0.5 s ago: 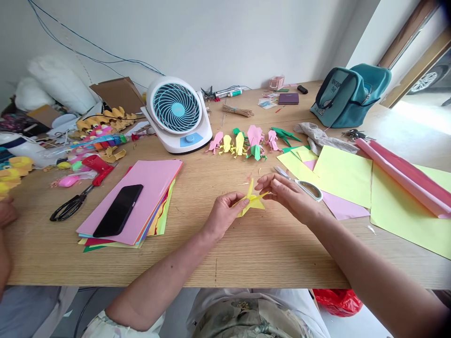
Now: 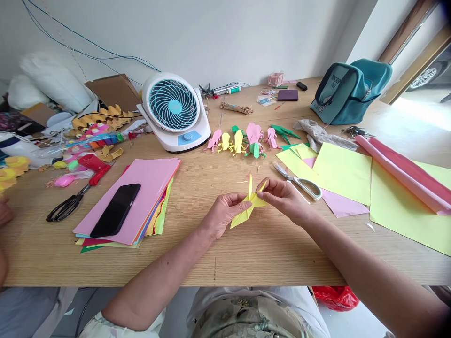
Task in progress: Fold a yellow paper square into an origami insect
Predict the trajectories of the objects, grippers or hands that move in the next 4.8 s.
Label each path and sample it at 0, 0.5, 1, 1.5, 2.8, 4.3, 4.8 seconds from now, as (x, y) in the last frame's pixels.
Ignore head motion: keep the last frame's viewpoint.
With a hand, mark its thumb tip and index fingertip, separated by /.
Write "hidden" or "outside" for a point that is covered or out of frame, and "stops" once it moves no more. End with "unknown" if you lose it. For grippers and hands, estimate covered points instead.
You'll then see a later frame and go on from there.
yellow folded origami paper: (249, 205) (248, 208) (245, 205) (244, 204) (245, 214) (250, 204) (251, 204)
left hand: (256, 204)/(255, 201) (255, 203)/(258, 204) (252, 201)/(253, 200) (253, 204)/(248, 204) (252, 210)/(243, 216) (254, 202)/(244, 201) (248, 195)/(246, 201)
right hand: (257, 194)/(262, 196) (258, 190)/(262, 195) (264, 196)/(261, 200) (255, 199)/(259, 199) (255, 206)/(262, 209) (249, 198)/(248, 202) (248, 198)/(248, 202)

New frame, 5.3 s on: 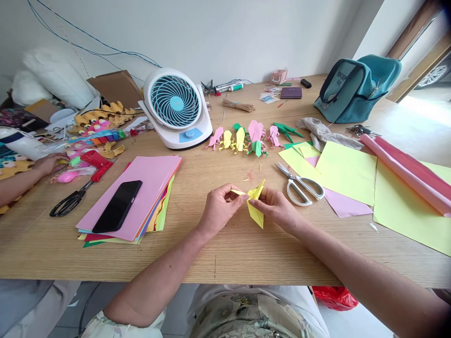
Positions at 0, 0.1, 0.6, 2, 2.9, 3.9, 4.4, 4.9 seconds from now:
right hand: (247, 200)/(251, 202) (248, 199)/(251, 201) (250, 201)/(259, 206) (246, 204)/(251, 205) (250, 199)/(246, 205) (247, 203)/(249, 204) (248, 200)/(248, 203) (253, 194)/(249, 207)

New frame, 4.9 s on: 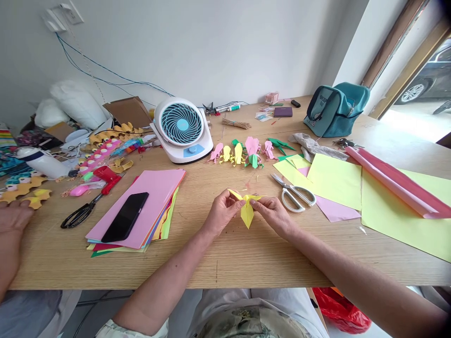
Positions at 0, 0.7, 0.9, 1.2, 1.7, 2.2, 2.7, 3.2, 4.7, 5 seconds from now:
left hand: (247, 200)/(241, 201) (251, 202)/(248, 206) (251, 202)/(250, 208) (256, 211)/(254, 209) (256, 217)/(254, 210) (249, 206)/(248, 206) (251, 206)/(247, 206) (251, 208)/(250, 206) (245, 205)/(245, 203) (246, 207)/(247, 204)
right hand: (250, 200)/(247, 214) (251, 203)/(247, 199) (251, 202)/(250, 202) (252, 200)/(253, 202) (253, 201)/(251, 202) (255, 203)/(250, 205) (254, 209)/(247, 210) (253, 204)/(254, 206) (253, 200)/(254, 198) (253, 199)/(256, 202)

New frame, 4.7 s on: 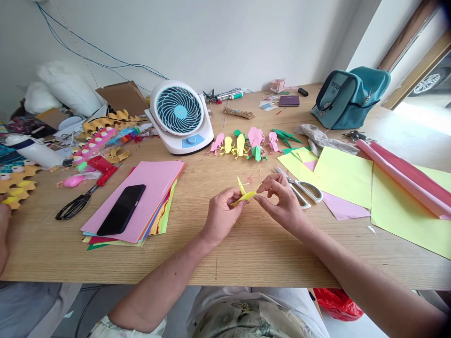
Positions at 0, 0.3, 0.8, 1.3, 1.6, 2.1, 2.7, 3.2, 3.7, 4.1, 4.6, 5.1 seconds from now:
yellow folded origami paper: (246, 196) (247, 197) (248, 198) (248, 202) (255, 220) (266, 230) stops
left hand: (247, 201)/(247, 198) (249, 203)/(249, 200) (250, 204)/(250, 201) (252, 205)/(250, 199) (252, 220)/(258, 212) (259, 223)/(264, 222) (254, 228)/(264, 231) (258, 224)/(260, 228) stops
right hand: (256, 196)/(257, 194) (256, 195)/(259, 198) (254, 194)/(258, 195) (255, 197)/(258, 198) (271, 223)/(271, 224) (277, 239)/(275, 246) (274, 236)/(273, 240) (275, 230)/(280, 238) (276, 231)/(279, 237) (277, 232)/(277, 234) stops

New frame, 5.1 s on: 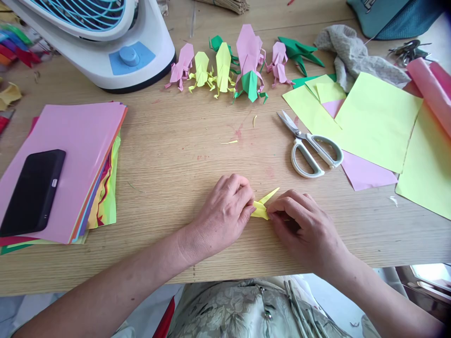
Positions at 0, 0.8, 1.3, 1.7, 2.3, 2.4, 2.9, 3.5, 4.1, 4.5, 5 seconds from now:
yellow folded origami paper: (260, 207) (260, 208) (262, 207) (262, 207) (261, 209) (262, 209) (261, 207) (260, 209) (261, 210) (265, 215) (246, 195)
left hand: (252, 205)/(253, 207) (252, 204)/(254, 206) (254, 204)/(254, 207) (253, 204)/(253, 207) (249, 204)/(255, 204) (249, 203)/(256, 203) (249, 204)/(256, 203) (249, 204)/(255, 203) (249, 204)/(256, 203) (261, 214)/(256, 204) (242, 199)/(230, 198)
right hand: (276, 212)/(272, 219) (276, 220)/(262, 212) (274, 229)/(260, 218) (268, 232)/(260, 219) (277, 234)/(272, 220) (279, 234)/(273, 220) (267, 233)/(261, 209) (273, 242)/(266, 216) (278, 246)/(266, 225) (287, 233)/(277, 216) (271, 211)/(279, 172)

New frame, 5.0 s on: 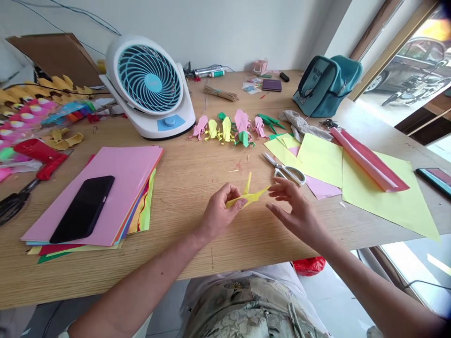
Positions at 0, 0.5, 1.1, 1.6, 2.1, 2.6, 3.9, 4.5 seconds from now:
yellow folded origami paper: (249, 197) (232, 189) (235, 195) (235, 195) (233, 187) (235, 187) (239, 190) (241, 190)
left hand: (248, 199)/(240, 201) (238, 191)/(228, 180) (240, 190)/(237, 192) (239, 190)/(237, 189) (236, 191)/(230, 190) (234, 190)/(232, 189) (230, 192)/(236, 184) (236, 198)/(247, 189)
right hand: (266, 206)/(268, 183) (235, 181)/(241, 185) (238, 186)/(240, 189) (240, 183)/(238, 188) (242, 186)/(242, 183) (242, 188)/(244, 190) (236, 193)/(235, 194) (237, 193)/(243, 195)

